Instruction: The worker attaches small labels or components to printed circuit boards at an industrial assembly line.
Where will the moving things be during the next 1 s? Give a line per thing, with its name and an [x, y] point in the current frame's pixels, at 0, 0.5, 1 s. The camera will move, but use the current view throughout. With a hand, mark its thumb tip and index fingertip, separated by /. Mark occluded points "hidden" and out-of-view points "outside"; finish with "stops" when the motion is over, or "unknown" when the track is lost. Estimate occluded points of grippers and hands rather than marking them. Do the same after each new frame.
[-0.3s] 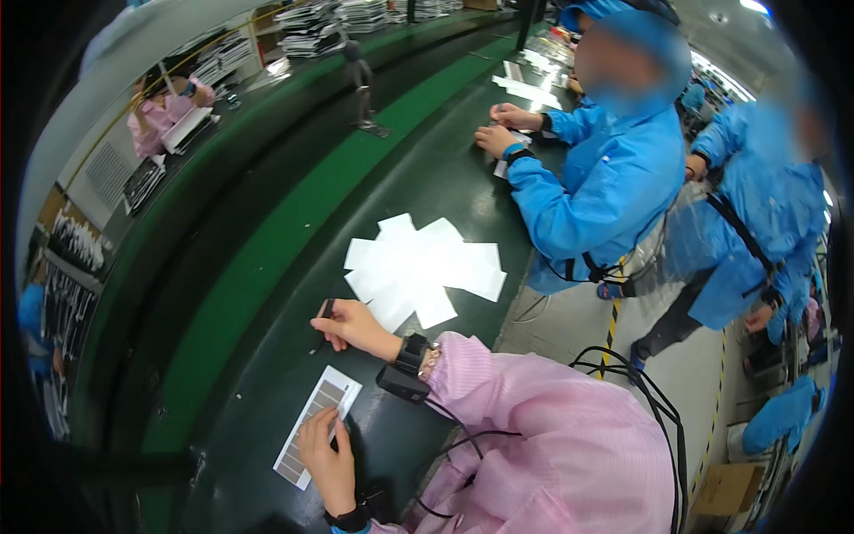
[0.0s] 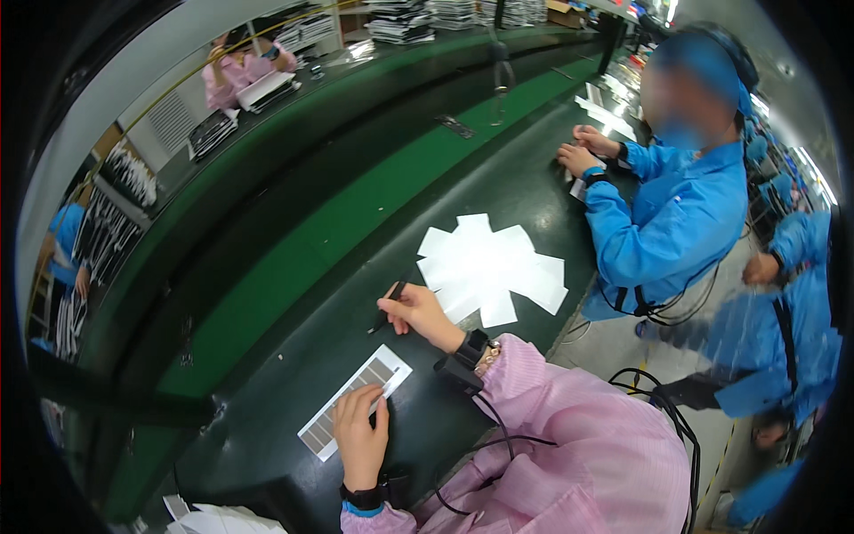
left hand: [382, 402]/[378, 395] [389, 401]/[383, 393] [337, 433]/[340, 418]

